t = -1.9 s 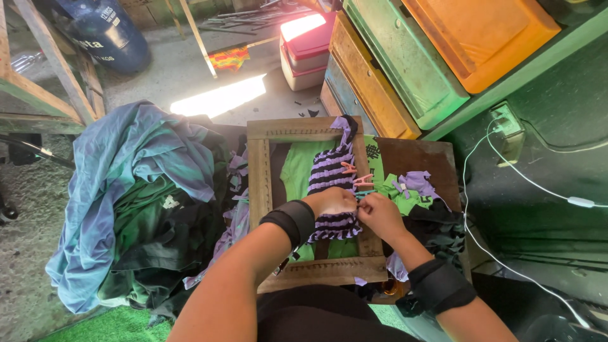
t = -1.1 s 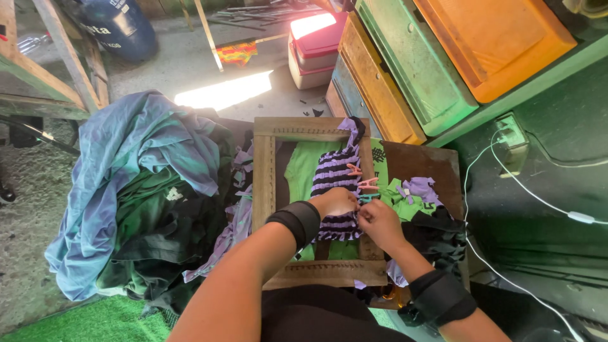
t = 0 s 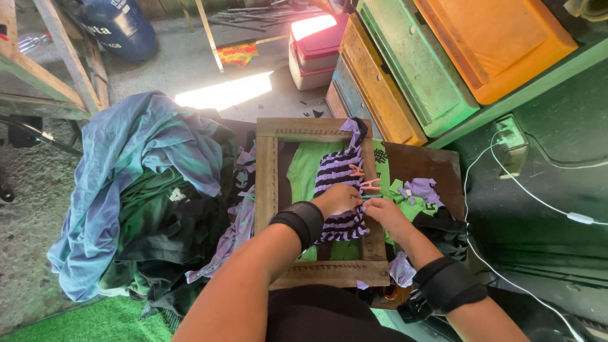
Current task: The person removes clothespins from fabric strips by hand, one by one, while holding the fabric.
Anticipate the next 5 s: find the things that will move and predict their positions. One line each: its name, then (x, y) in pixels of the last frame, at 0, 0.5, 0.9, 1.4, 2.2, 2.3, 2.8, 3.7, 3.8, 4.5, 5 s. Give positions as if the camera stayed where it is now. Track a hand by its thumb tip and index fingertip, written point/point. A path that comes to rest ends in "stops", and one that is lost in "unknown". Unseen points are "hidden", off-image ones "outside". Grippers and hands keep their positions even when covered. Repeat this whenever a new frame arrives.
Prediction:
left hand: (360, 202)/(359, 202) (358, 202)/(355, 198) (367, 226)/(353, 208) (345, 229)/(345, 218) (374, 204)/(372, 204) (370, 205)/(368, 205) (365, 209)/(364, 207) (360, 214)/(361, 208) (361, 211)/(359, 207) stops
right hand: (365, 210)/(363, 210) (361, 205)/(363, 202) (358, 206)/(360, 210) (362, 201)/(364, 198) (353, 238)/(351, 221) (354, 239)/(350, 222) (355, 237)/(350, 219) (359, 228)/(362, 226) (365, 220)/(368, 218) (366, 213)/(372, 214) (367, 214)/(371, 213)

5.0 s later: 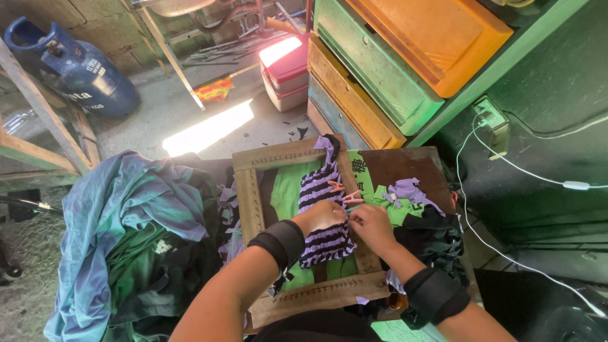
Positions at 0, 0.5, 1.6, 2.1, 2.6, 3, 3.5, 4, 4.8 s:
left hand: (345, 217)/(344, 218) (344, 217)/(346, 220) (345, 217)/(344, 214) (345, 217)/(345, 212) (343, 212)/(341, 213) (343, 213)/(342, 211) (344, 209)/(343, 208) (340, 205)/(339, 204) (343, 205)/(344, 201)

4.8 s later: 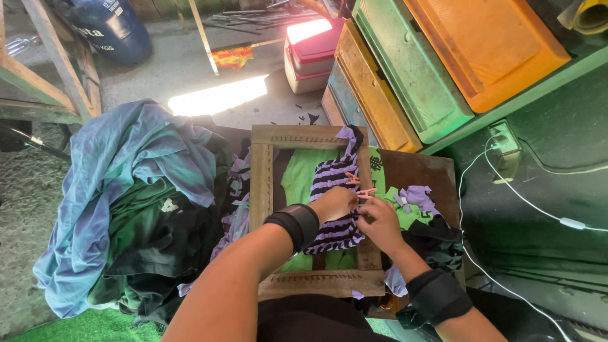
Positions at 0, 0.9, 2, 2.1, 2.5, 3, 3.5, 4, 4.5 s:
purple and black striped woven fabric: (333, 196) (333, 197) (333, 197) (333, 197) (336, 199) (334, 192) (336, 195) (335, 198) (338, 209)
left hand: (355, 206)/(356, 203) (355, 215)/(353, 209) (352, 218)/(354, 208) (352, 216)/(354, 209) (351, 217)/(354, 211) (347, 214)/(353, 209) (376, 213)/(375, 212) (379, 216)/(383, 205) (367, 165)/(363, 154)
right hand: (359, 219)/(361, 213) (351, 227)/(353, 226) (356, 215)/(357, 212) (354, 218)/(355, 216) (351, 220)/(360, 221) (352, 220)/(353, 218) (356, 233)/(359, 228) (355, 240)/(355, 228) (352, 239)/(355, 225)

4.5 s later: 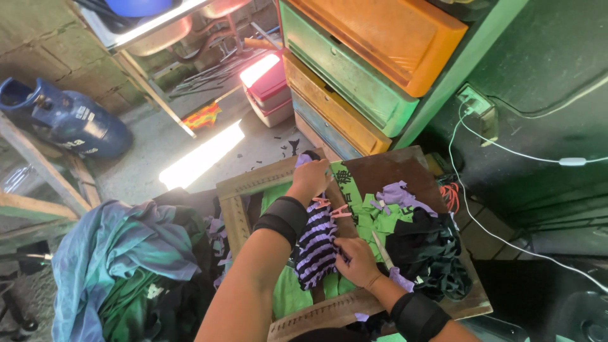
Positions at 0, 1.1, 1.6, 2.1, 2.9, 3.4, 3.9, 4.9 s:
left hand: (331, 179)/(325, 169) (337, 227)/(338, 228) (336, 225)/(340, 224) (336, 232)/(332, 229) (336, 229)/(335, 222) (335, 219)/(334, 215) (337, 221)/(336, 220) (333, 214)/(331, 214)
right hand: (338, 256)/(337, 241) (335, 255)/(333, 243) (334, 254)/(334, 242) (335, 251)/(334, 243) (336, 224)/(339, 221) (337, 227)/(343, 223) (332, 225)/(337, 223) (334, 225)/(335, 223)

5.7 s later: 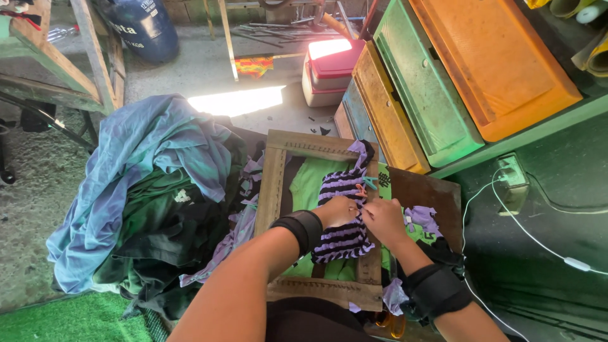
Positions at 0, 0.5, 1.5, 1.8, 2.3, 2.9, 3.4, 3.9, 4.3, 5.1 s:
salmon pink clothespin: (361, 191) (361, 191) hidden hidden (375, 188) stops
left hand: (357, 211)/(354, 213) (372, 246)/(354, 226) (375, 214)/(369, 210) (371, 221)/(369, 217) (371, 219)/(379, 220) (364, 217)/(370, 216) (352, 219)/(356, 217) (368, 216)/(366, 215) (367, 214)/(364, 217) (369, 212)/(366, 210)
right hand: (365, 211)/(369, 215) (362, 210)/(361, 214) (352, 248)/(349, 229) (354, 246)/(350, 225) (353, 247)/(353, 232) (354, 247)/(356, 232) (371, 223)/(373, 219) (369, 222)/(375, 219) stops

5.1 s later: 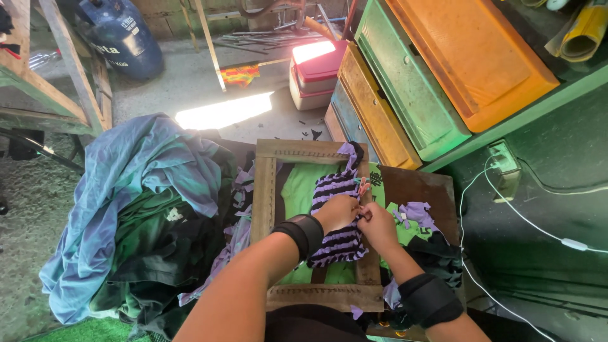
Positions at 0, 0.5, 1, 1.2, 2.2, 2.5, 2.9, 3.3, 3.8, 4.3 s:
left hand: (359, 211)/(356, 210) (354, 205)/(349, 203) (359, 244)/(351, 229) (351, 240)/(347, 233) (334, 242)/(329, 235) (298, 256)/(297, 244) (271, 271)/(279, 224) (272, 270)/(280, 224) (271, 272)/(275, 224) (343, 235)/(347, 219)
right hand: (361, 218)/(365, 213) (361, 216)/(357, 214) (355, 223)/(363, 222) (361, 222)/(366, 219) (356, 233)/(359, 230) (358, 234)/(362, 234) (358, 232)/(364, 233) (358, 232)/(361, 231) stops

